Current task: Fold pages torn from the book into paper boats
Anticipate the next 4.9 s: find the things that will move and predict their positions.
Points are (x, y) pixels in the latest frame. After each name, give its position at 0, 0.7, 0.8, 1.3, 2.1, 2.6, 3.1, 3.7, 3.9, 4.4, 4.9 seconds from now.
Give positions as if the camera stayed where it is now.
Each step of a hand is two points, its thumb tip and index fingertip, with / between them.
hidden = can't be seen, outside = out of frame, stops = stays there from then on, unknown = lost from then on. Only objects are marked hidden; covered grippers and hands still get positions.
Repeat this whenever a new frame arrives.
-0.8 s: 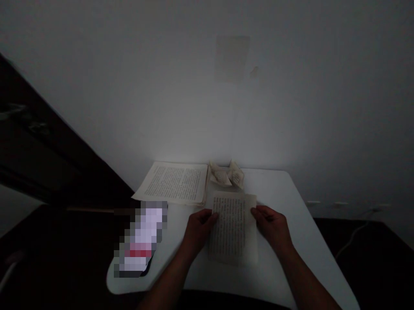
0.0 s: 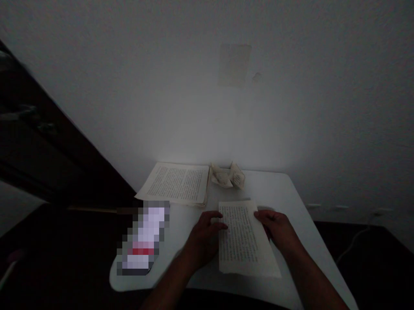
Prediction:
printed book page with black-and-white photos: (243, 238) (239, 223) (239, 222) (240, 224) (234, 224) stops
left hand: (222, 239)/(227, 228) (218, 234)/(223, 229) (218, 233)/(222, 227) (220, 229)/(220, 232) (216, 224)/(216, 228) (216, 224)/(216, 229) (216, 227)/(216, 229) (215, 226)/(216, 226) (215, 227)/(218, 216) (214, 228)/(217, 213) (212, 231)/(225, 215)
right hand: (256, 213)/(253, 218) (257, 242)/(252, 237) (256, 240)/(252, 237) (256, 231)/(254, 238) (250, 224)/(256, 238) stops

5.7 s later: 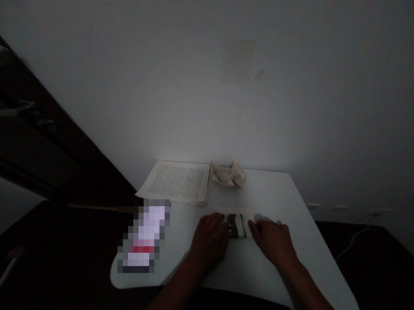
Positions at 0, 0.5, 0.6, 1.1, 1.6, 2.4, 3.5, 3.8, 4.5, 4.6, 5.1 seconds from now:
printed book page with black-and-white photos: (235, 224) (235, 223) (235, 223) (235, 223) (231, 219) (237, 239) (233, 243) (233, 241) (232, 236) (232, 235) (232, 232)
left hand: (226, 232)/(230, 226) (226, 232)/(229, 226) (226, 232)/(229, 226) (228, 239)/(230, 227) (225, 241)/(230, 226) (232, 213)/(229, 221) (231, 214)/(222, 219) (230, 212)/(224, 217) (228, 208)/(224, 214) (227, 208)/(224, 214) (226, 205)/(222, 211)
right hand: (250, 221)/(256, 236) (250, 220)/(256, 236) (250, 220)/(257, 237) (249, 220)/(254, 219) (239, 236)/(230, 228) (238, 223)/(234, 219) (236, 214)/(237, 219) (236, 214)/(237, 220) (238, 217)/(240, 223) stops

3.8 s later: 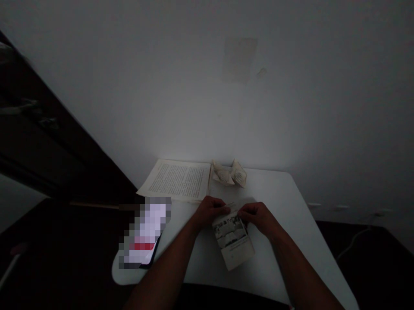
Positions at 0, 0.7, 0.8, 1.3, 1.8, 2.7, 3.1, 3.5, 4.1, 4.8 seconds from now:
printed book page with black-and-white photos: (233, 239) (233, 235) (232, 234) (232, 231) (231, 227) (228, 220) (229, 216) (238, 218) (235, 207) (230, 206)
left hand: (230, 210)/(225, 216) (228, 207)/(225, 213) (228, 207)/(224, 213) (227, 204)/(223, 210) (225, 202)/(222, 207) (218, 197)/(216, 202) (210, 191)/(218, 188) (218, 201)/(221, 195) (221, 204)/(219, 204) (217, 206)/(212, 210)
right hand: (237, 213)/(238, 219) (238, 216)/(241, 222) (239, 216)/(241, 222) (240, 217)/(244, 223) (241, 217)/(246, 223) (245, 214)/(247, 221) (253, 210)/(257, 219) (256, 208)/(258, 214) (267, 198)/(268, 197) (235, 236)/(229, 231)

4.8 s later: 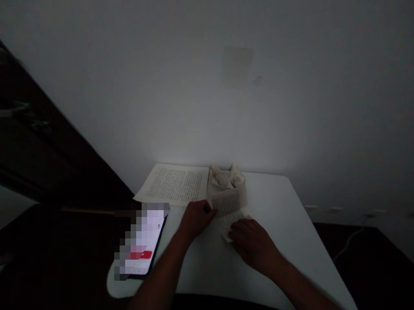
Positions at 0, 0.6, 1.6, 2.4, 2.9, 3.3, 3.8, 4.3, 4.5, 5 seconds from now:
printed book page with black-and-white photos: (230, 211) (232, 215) (232, 212) (235, 212) (234, 212) (236, 210) stops
left hand: (217, 210)/(212, 215) (215, 230)/(219, 225) (225, 243)/(232, 239) (227, 245)/(235, 227) (227, 246)/(234, 228) (229, 247)/(232, 226) (229, 248)/(232, 226) (230, 241)/(232, 221) stops
right hand: (235, 241)/(229, 237) (234, 240)/(230, 237) (239, 224)/(245, 234) (241, 221)/(246, 232) (241, 222)/(243, 230) (241, 220)/(243, 229) (241, 220)/(244, 230) (242, 218)/(245, 229) stops

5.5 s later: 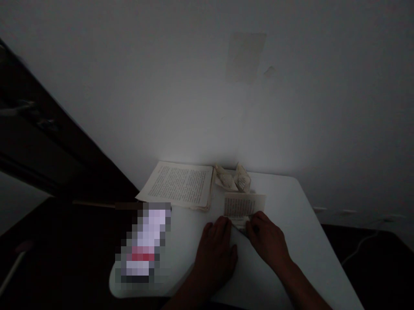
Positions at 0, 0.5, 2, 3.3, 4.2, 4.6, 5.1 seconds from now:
left hand: (235, 246)/(232, 224) (235, 246)/(233, 223) (236, 244)/(233, 222) (236, 244)/(235, 225) (234, 244)/(238, 229) (234, 245)/(240, 232) (236, 246)/(242, 234)

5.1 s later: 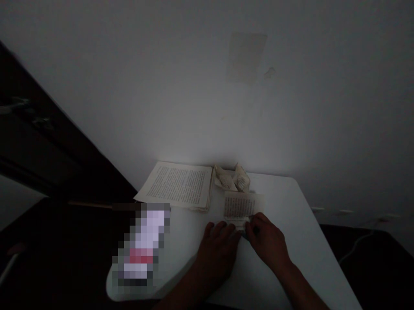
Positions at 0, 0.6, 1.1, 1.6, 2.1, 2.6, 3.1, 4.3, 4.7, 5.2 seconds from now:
printed book page with black-and-white photos: (242, 212) (242, 212) (242, 213) (243, 214) (243, 214) (244, 216) (245, 219) (243, 222) (247, 229) (243, 241)
left hand: (236, 247)/(242, 234) (236, 248)/(241, 233) (236, 248)/(239, 230) (237, 248)/(235, 228) (236, 248)/(235, 227) (236, 248)/(236, 227) (236, 248)/(236, 228) (222, 225)/(215, 207) (218, 223)/(221, 210) (220, 224)/(224, 219)
right hand: (248, 223)/(250, 232) (248, 222)/(250, 232) (242, 229)/(251, 234) (244, 231)/(253, 236) (246, 234)/(254, 238) (254, 242)/(259, 243) (265, 244)/(267, 243) (260, 221)/(260, 222) (267, 235)/(264, 233) (262, 251)/(258, 245)

